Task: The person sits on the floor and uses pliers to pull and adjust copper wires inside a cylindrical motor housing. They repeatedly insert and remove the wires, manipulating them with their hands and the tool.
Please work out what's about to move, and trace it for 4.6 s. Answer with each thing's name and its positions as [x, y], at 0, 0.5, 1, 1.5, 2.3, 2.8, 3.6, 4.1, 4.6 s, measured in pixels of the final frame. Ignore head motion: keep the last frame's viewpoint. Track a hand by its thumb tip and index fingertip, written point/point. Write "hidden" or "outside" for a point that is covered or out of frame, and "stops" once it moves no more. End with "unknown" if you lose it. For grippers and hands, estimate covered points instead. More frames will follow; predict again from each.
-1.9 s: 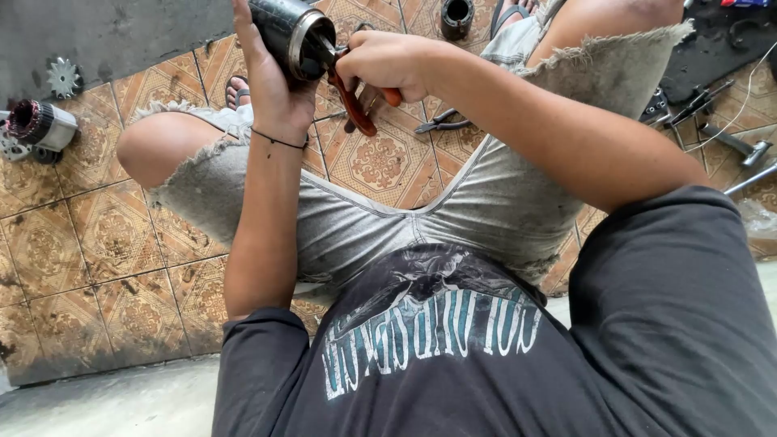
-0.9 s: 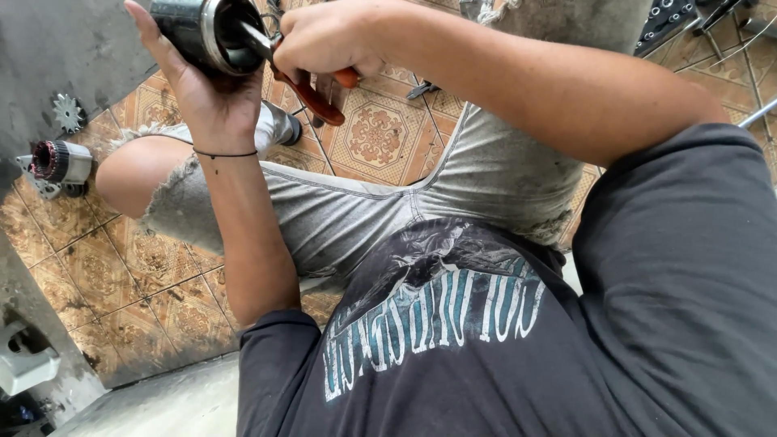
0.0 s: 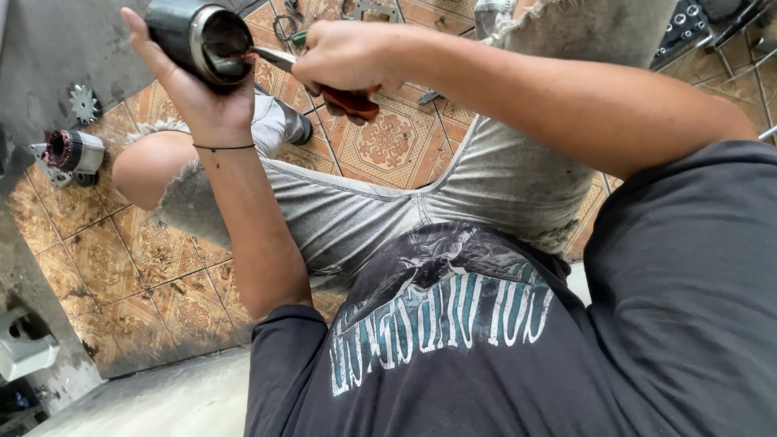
black cylindrical motor housing: [202, 39] [197, 51] [210, 46] [210, 48] [202, 49] [253, 86] [260, 77] [251, 89] [188, 84]
orange-handled needle-nose pliers: [318, 79] [320, 60] [314, 72] [317, 69] [304, 88] [336, 8] [332, 31] outside outside
thin copper wire strands: [246, 56] [237, 61] [247, 65] [248, 59] [240, 59] [233, 58] [273, 50] outside outside
left hand: [130, 21]/[182, 13] [127, 43]/[171, 16] [142, 35]/[184, 5] [140, 35]/[170, 3] [133, 35]/[178, 15] [280, 70]/[246, 51] [308, 92]/[260, 44] [295, 113]/[239, 38] [227, 76]/[169, 41]
right hand: [313, 83]/[329, 96] [325, 68]/[332, 77] [318, 78]/[328, 83] [317, 72]/[325, 78] [319, 104]/[324, 108] [362, 27]/[332, 10] [356, 44]/[354, 31] outside outside

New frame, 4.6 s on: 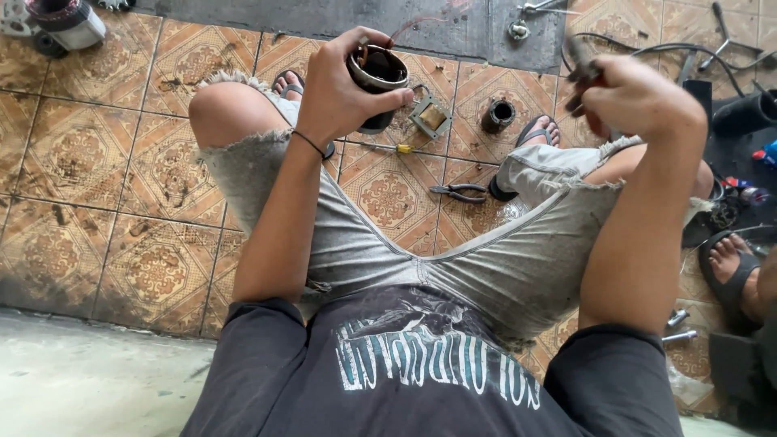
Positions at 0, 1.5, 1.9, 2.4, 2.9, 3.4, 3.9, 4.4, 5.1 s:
black cylindrical motor housing: [378, 83] [398, 101] [378, 68] [384, 57] [400, 66] [405, 69] [399, 67] [381, 62] [393, 68]
orange-handled needle-nose pliers: [586, 76] [470, 110] [463, 128] [421, 122] [424, 122] [426, 127] [439, 130] [439, 125] [462, 133]
thin copper wire strands: [419, 24] [415, 82] [375, 56] [324, 24] [339, 40] [348, 40] [351, 33] hidden hidden
left hand: [412, 99]/[389, 50] [427, 122]/[412, 99] [387, 40]/[368, 40] [360, 18]/[378, 29] [385, 26]/[386, 48] [396, 31]/[390, 52] [380, 26]/[392, 39] [356, 16]/[375, 28] [406, 37]/[380, 18]
right hand: [600, 104]/[584, 111] [480, 130]/[455, 83] [475, 157]/[459, 159] [423, 128]/[407, 125] [413, 115]/[417, 121] [414, 107]/[419, 114] [424, 116]/[427, 126] [420, 124]/[429, 134] [470, 158]/[477, 164]

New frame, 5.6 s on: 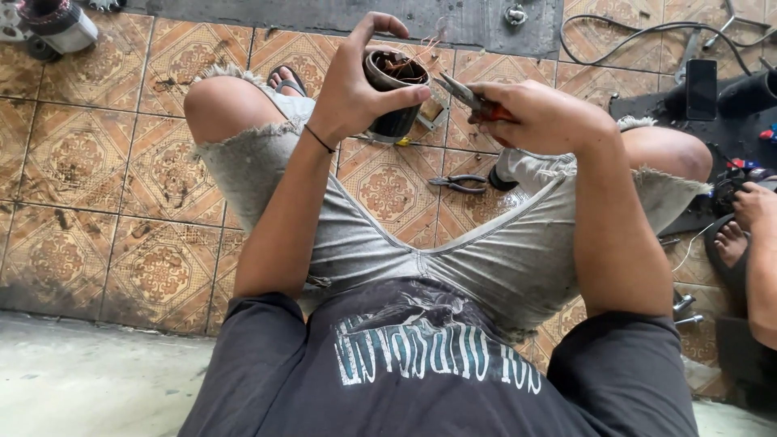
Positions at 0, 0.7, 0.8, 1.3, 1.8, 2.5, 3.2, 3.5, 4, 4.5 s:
black cylindrical motor housing: [393, 92] [394, 97] [398, 100] [406, 116] [344, 73] [369, 92] [344, 84] [368, 94] [401, 103] [403, 101]
orange-handled needle-nose pliers: [481, 107] [541, 31] [547, 21] [576, 24] [561, 84] [417, 199] [403, 216] [418, 218] stops
thin copper wire strands: [419, 55] [448, 38] [461, 27] [496, 33] [351, 17] [388, 62] [393, 14] [417, 31] [446, 73] [469, 39]
left hand: [427, 92]/[402, 37] [428, 109]/[402, 51] [430, 122]/[407, 59] [431, 153]/[431, 72] [375, 77]/[346, 4] [418, 127]/[375, 44] [397, 114]/[343, 30] [419, 127]/[367, 42] [438, 137]/[411, 55] [433, 138]/[410, 46]
right hand: [483, 129]/[476, 117] [526, 55]/[510, 34] [530, 41]/[526, 28] outside/[567, 11] [552, 96]/[555, 115] [421, 196]/[424, 201] [399, 239]/[393, 237] [482, 60]/outside [456, 71]/[442, 76] [449, 68]/[449, 31]

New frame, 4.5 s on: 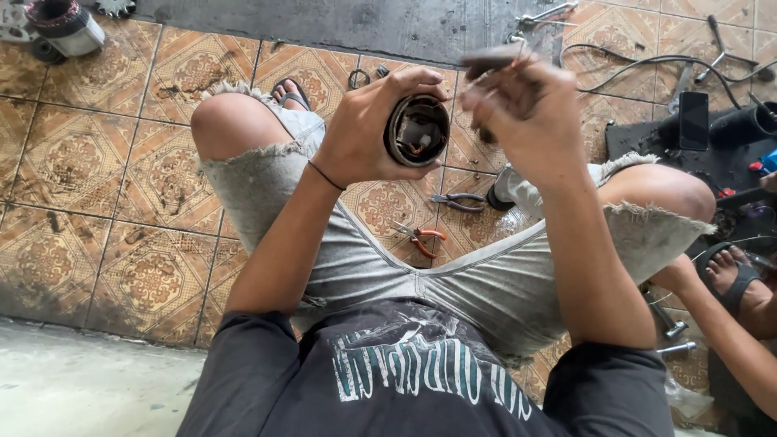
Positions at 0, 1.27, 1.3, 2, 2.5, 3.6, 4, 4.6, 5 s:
black cylindrical motor housing: [418, 130] [431, 140] [428, 139] [406, 121] [398, 115] [374, 83] [374, 81] [382, 95] [369, 82]
thin copper wire strands: [486, 75] [503, 44] [520, 53] [486, 69] [431, 104] [360, 37] [330, 9] [340, 8] [331, 22]
left hand: [445, 166]/[429, 80] [431, 174]/[449, 93] [430, 174]/[447, 94] [422, 158]/[421, 76] [425, 155]/[413, 64] [413, 87]/[388, 79] [358, 44]/[358, 56] [372, 52]/[363, 70] [352, 41]/[351, 53]
right hand: [465, 102]/[466, 67] [531, 52]/[504, 88] [546, 49]/[512, 82] [513, 67]/[530, 44] [452, 110]/[440, 103] [432, 140]/[438, 137] [393, 125]/[385, 110] [383, 136]/[384, 124] [383, 128]/[389, 99]

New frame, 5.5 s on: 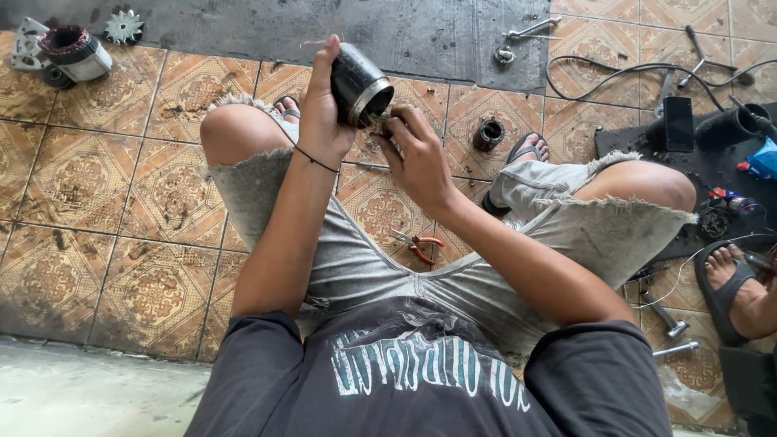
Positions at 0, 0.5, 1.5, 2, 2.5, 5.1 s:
black cylindrical motor housing: [359, 85] [360, 86] [426, 160] [432, 151] [427, 133] [422, 138]
thin copper wire strands: [314, 44] [307, 56] [500, 103] [464, 76] [456, 39] [452, 64]
left hand: [335, 45]/[345, 64] [348, 53]/[339, 53] [432, 198]/[448, 97] [450, 188]/[461, 123] [448, 169]/[423, 92] [448, 173]/[424, 122]
right hand: [377, 136]/[382, 122] [387, 150]/[379, 135] [603, 6]/[588, 17] [505, 63]/[515, 32] [421, 135]/[470, 68] [456, 103]/[469, 109]

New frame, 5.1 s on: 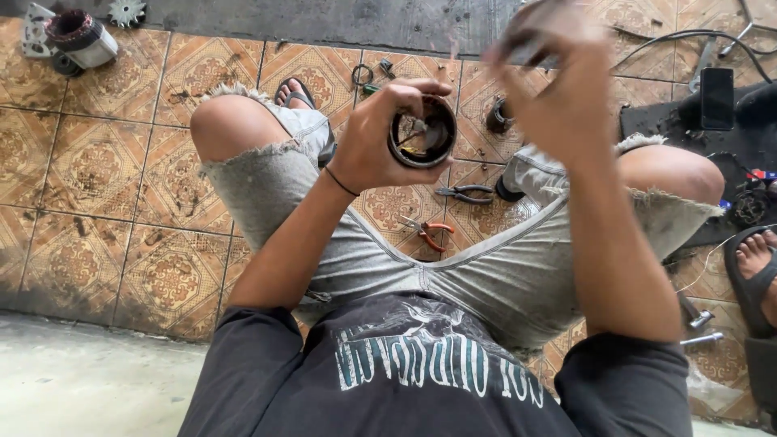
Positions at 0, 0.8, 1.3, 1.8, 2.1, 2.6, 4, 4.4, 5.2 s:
black cylindrical motor housing: [421, 131] [407, 113] [421, 148] [421, 163] [421, 153] [425, 159] [430, 175] [452, 156] [420, 133]
thin copper wire strands: [453, 49] [406, 20] [413, 143] hidden hidden hidden [474, 128] [494, 110] [435, 114]
left hand: [451, 167]/[423, 114] [426, 127]/[392, 93] [445, 184]/[414, 88] [433, 196]/[423, 76] [435, 166]/[417, 70] [441, 168]/[429, 62] [423, 195]/[464, 152] [469, 199]/[475, 125] [434, 170]/[432, 114]
right hand: [457, 93]/[471, 99] [403, 128]/[406, 122] [410, 153]/[406, 132] [403, 138]/[404, 107] [415, 118]/[410, 112] [418, 119]/[419, 122] [479, 115]/[486, 123] [499, 89]/[510, 98] [463, 107]/[455, 101]

